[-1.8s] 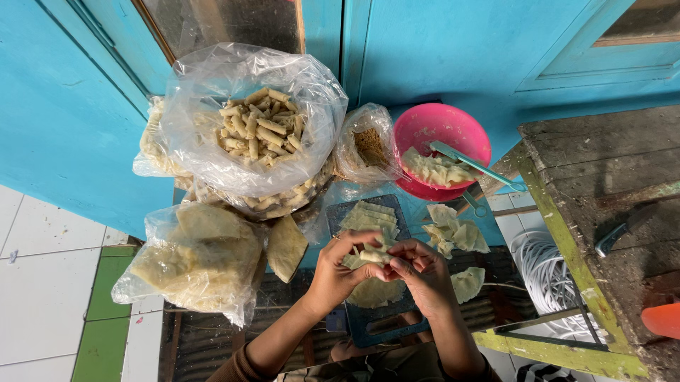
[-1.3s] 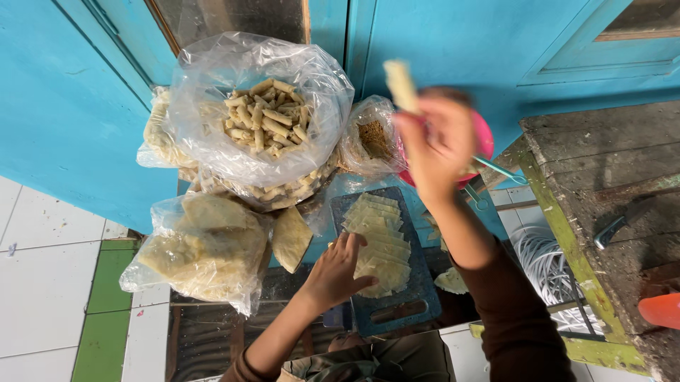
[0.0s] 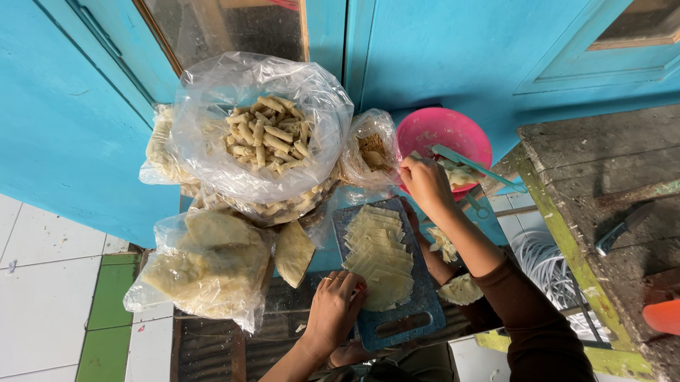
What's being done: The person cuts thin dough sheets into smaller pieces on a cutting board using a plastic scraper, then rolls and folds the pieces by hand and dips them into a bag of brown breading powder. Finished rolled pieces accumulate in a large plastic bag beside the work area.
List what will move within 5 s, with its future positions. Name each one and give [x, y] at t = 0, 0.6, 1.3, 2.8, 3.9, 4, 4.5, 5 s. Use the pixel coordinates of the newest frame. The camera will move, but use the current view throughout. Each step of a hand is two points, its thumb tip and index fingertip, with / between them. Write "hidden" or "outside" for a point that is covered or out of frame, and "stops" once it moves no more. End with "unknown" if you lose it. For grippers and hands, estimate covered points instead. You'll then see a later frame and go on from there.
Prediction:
small clear plastic spoon: [387, 163] [385, 153] [382, 145] [393, 160] [391, 165] [391, 163] [403, 195] [403, 282]
left hand: [368, 294]/[361, 287] [369, 289]/[365, 284] [368, 291]/[366, 281] [371, 295]/[367, 281] [372, 294]/[365, 278] [371, 295]/[365, 280] [379, 303]/[363, 270] [391, 303]/[365, 270]
right hand: [397, 166]/[400, 166] [397, 156]/[384, 142] [389, 134]/[373, 117] [409, 162]/[405, 157] [406, 169]/[402, 163] [404, 165]/[401, 159] [429, 203]/[421, 199] [431, 289]/[422, 279]

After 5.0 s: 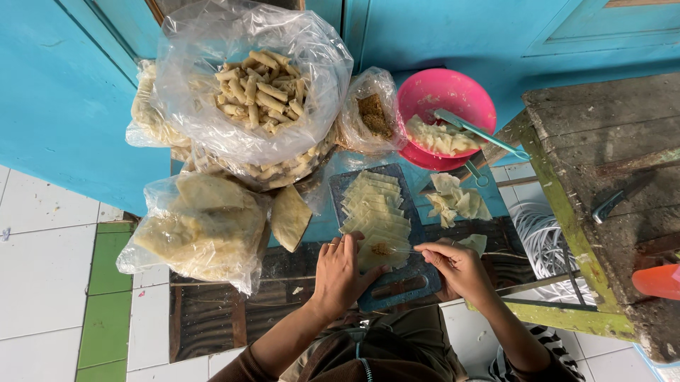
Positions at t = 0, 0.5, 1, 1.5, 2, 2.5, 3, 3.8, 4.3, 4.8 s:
small clear plastic spoon: [399, 249] [399, 257] [404, 204] [321, 71] [386, 131] [391, 133] stops
left hand: [386, 270]/[362, 237] [386, 267]/[361, 237] [378, 265]/[361, 235] [371, 263]/[364, 242] [371, 262]/[364, 238] [375, 282]/[370, 256] [370, 282]/[374, 267] [372, 277]/[374, 269] [373, 274]/[378, 270] [367, 278]/[374, 271]
right hand: [426, 257]/[418, 247] [432, 263]/[420, 255] [435, 210]/[429, 202] [352, 86]/[348, 76] [392, 131]/[393, 125] [403, 256]/[411, 247] [402, 252]/[405, 243] [401, 250]/[396, 235] [400, 251]/[405, 243] [403, 254]/[407, 250]

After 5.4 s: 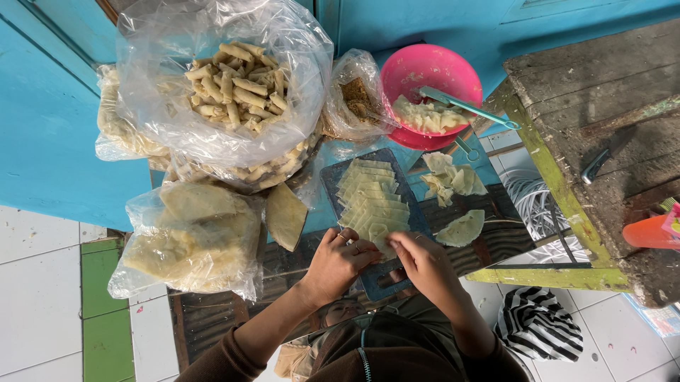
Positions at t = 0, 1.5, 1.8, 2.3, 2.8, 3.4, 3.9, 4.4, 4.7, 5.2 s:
thin dough wrapper: [385, 245] [380, 243] [379, 247] [376, 242] [373, 241] [372, 238] [370, 234] [409, 144] hidden hidden
left hand: [370, 265]/[379, 256] [378, 255]/[371, 241] [372, 249]/[371, 241] [370, 239]/[358, 234] [369, 242]/[362, 239] [363, 239]/[363, 232] [370, 239]/[358, 227] [367, 234]/[358, 231] [370, 236]/[364, 232] [370, 237]/[365, 226]
right hand: [393, 244]/[390, 237] [389, 251]/[390, 237] [388, 244]/[389, 238] [384, 237]/[393, 228] [383, 237]/[384, 231] [381, 237]/[381, 229] [391, 235]/[379, 226] [422, 152]/[430, 143] [334, 54]/[330, 46] [368, 109]/[375, 100]

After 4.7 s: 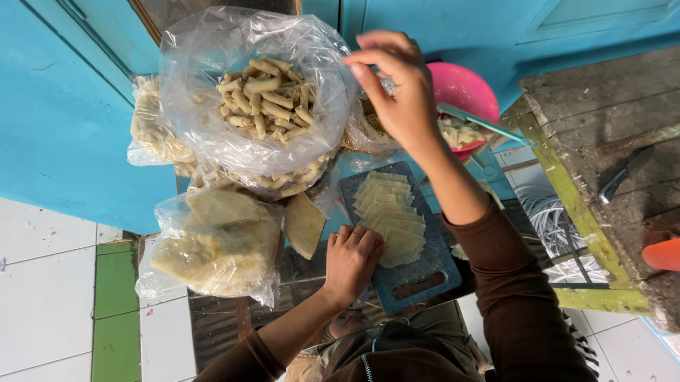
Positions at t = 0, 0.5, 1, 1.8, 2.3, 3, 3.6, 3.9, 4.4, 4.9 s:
small clear plastic spoon: [392, 129] [389, 126] [397, 123] [410, 243] [414, 209] [396, 132] stops
left hand: [383, 247]/[378, 243] [384, 248]/[379, 237] [379, 253]/[373, 236] [393, 263]/[372, 225] [392, 262]/[375, 228] [383, 250]/[375, 228] [382, 251]/[377, 231] [382, 251]/[377, 232] [383, 268]/[383, 243] [386, 272]/[388, 255]
right hand: [358, 71]/[354, 64] [385, 123]/[392, 114] [400, 115]/[401, 115] [428, 251]/[424, 239] [433, 217]/[432, 207] [472, 163]/[459, 177] [420, 226]/[414, 219] [415, 233]/[420, 227] [405, 242]/[412, 233] [413, 249]/[414, 244]

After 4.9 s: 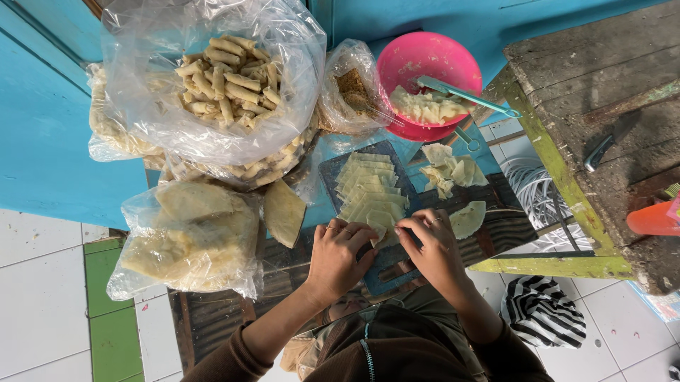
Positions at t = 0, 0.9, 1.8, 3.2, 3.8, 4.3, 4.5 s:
thin dough wrapper: [386, 232] [376, 228] [379, 229] [371, 220] [369, 211] [431, 98] [251, 30]
left hand: [374, 254]/[374, 238] [374, 235]/[368, 224] [378, 236]/[369, 228] [365, 217]/[362, 214] [364, 222]/[352, 212] [369, 222]/[356, 216] [369, 223]/[360, 217]
right hand: [400, 230]/[401, 225] [385, 230]/[382, 226] [392, 224]/[388, 219] [380, 223]/[382, 215] [395, 217]/[378, 206] [429, 98]/[445, 103] [348, 25]/[344, 16]

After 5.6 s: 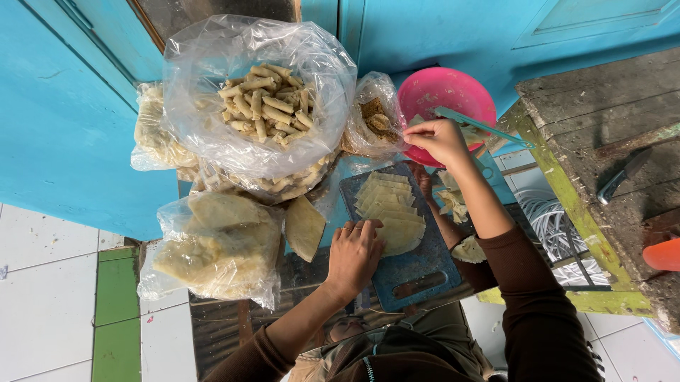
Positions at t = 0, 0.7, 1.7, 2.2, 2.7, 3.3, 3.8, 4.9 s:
small clear plastic spoon: [393, 129] [413, 235] [400, 126] [391, 138] stops
left hand: [382, 242]/[379, 226] [393, 252]/[373, 220] [393, 255]/[380, 221] [391, 263]/[379, 230] [381, 254]/[389, 243] [379, 256]/[388, 250] [380, 256]/[385, 251] [381, 240]/[380, 234]
right hand: [395, 132]/[393, 125] [437, 243]/[429, 237] [413, 139]/[415, 129] [413, 231]/[421, 223] [409, 229]/[414, 215] [405, 235]/[401, 217] [406, 250]/[396, 230] [395, 240]/[406, 229]

